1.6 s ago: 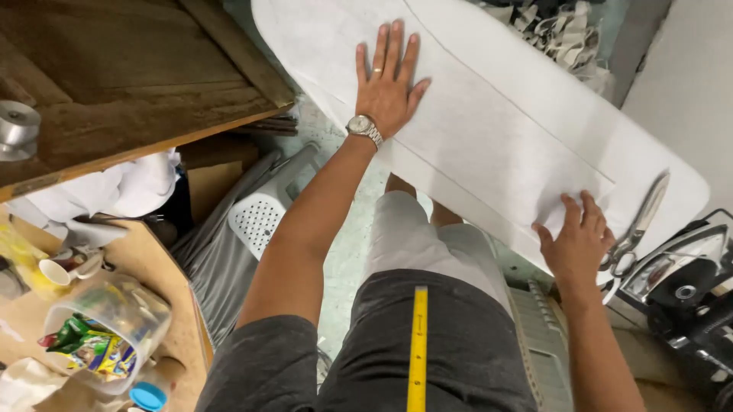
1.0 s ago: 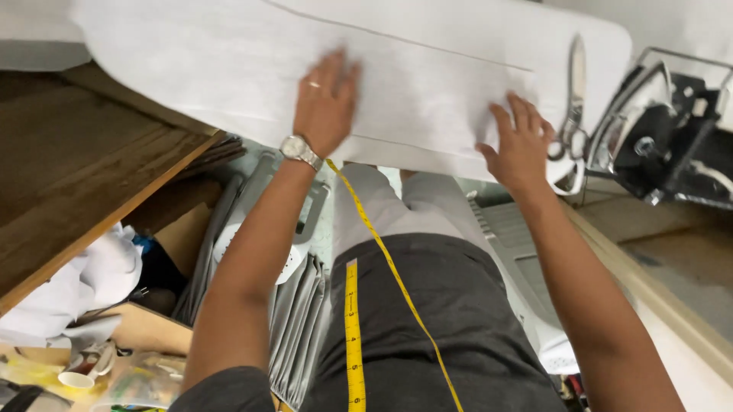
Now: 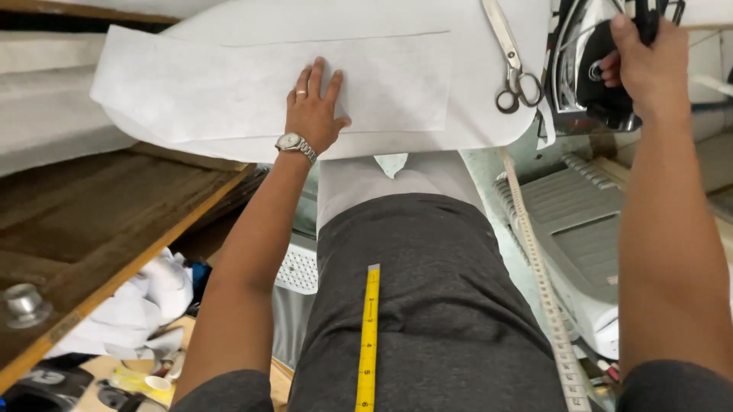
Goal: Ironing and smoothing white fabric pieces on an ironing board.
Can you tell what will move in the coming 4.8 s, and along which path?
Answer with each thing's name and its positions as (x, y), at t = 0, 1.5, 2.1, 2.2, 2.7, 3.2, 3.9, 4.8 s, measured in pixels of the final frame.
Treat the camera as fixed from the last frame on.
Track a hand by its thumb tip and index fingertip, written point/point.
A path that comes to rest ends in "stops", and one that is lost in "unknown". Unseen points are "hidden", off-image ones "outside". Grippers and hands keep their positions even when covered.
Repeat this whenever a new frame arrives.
black and chrome steam iron: (604, 63) (433, 96) (438, 99) (434, 94) (431, 83) (367, 83) (360, 87) (310, 91)
left hand: (347, 122)/(339, 72) (363, 110)/(381, 81) (307, 128)/(300, 69) (305, 128)/(296, 69) (299, 122)/(289, 64) (298, 121)/(289, 63) (286, 125)/(274, 72) (286, 131)/(268, 73)
right hand: (619, 15)/(617, 39) (440, 63)/(451, 84) (445, 64)/(467, 91) (440, 60)/(457, 87) (429, 51)/(458, 88) (343, 60)/(377, 88) (361, 48)/(399, 85) (307, 67)/(342, 88)

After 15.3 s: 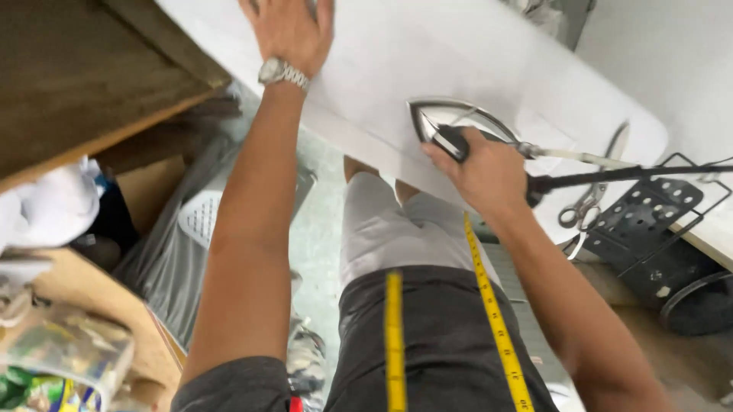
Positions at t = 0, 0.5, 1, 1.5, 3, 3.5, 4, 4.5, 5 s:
black and chrome steam iron: (467, 140) (484, 103) (486, 104) (504, 144) (540, 182) (540, 184) (509, 214) (498, 328) (530, 296)
large metal tailor's scissors: (598, 187) (598, 187) (598, 187) (598, 187) (598, 187) (598, 187) (598, 187) (584, 165) (565, 185)
left hand: outside outside (370, 37)/outside (364, 32)/outside (417, 127)/(443, 86) (418, 124)/(441, 82) (427, 116)/(451, 82) (569, 136)/(576, 137) (526, 162)/(533, 154)
right hand: (423, 150)/(461, 143) (460, 81)/(484, 114) (466, 77)/(487, 113) (474, 121)/(491, 136) (578, 144)/(563, 185) (578, 145)/(548, 182) (534, 184)/(508, 212) (517, 310)/(503, 337) (552, 284)/(534, 294)

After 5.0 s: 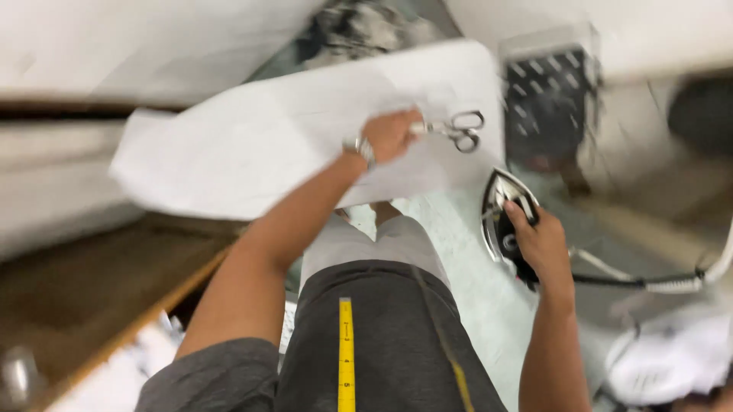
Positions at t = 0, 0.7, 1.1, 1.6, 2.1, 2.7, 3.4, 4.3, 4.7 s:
black and chrome steam iron: (511, 227) (440, 227) (388, 228) (399, 206) (289, 129) (228, 113) (225, 156) (191, 172) (189, 167)
large metal tailor's scissors: (435, 127) outside (208, 409) outside stops
left hand: (417, 132)/(420, 123) (218, 401)/(230, 386) (240, 390)/(234, 394) (297, 321)/(299, 317) (284, 273)/(289, 262) (209, 138)/(194, 114) (186, 141)/(182, 119) (160, 126)/(169, 119) (146, 156)/(164, 156)

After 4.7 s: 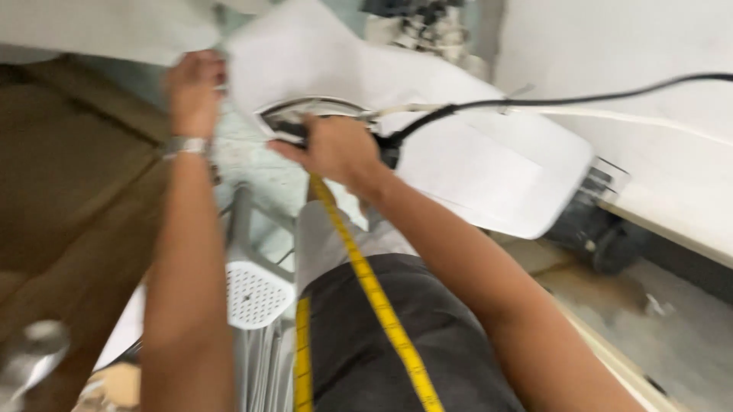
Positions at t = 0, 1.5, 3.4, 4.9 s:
black and chrome steam iron: (321, 128) (298, 76) (430, 172) (424, 159)
left hand: (204, 54)/(220, 62) (168, 68)/(198, 59) unknown
right hand: (269, 148)/(306, 134) (242, 91)/(286, 71) (394, 199)/(427, 188) (383, 181)/(409, 174)

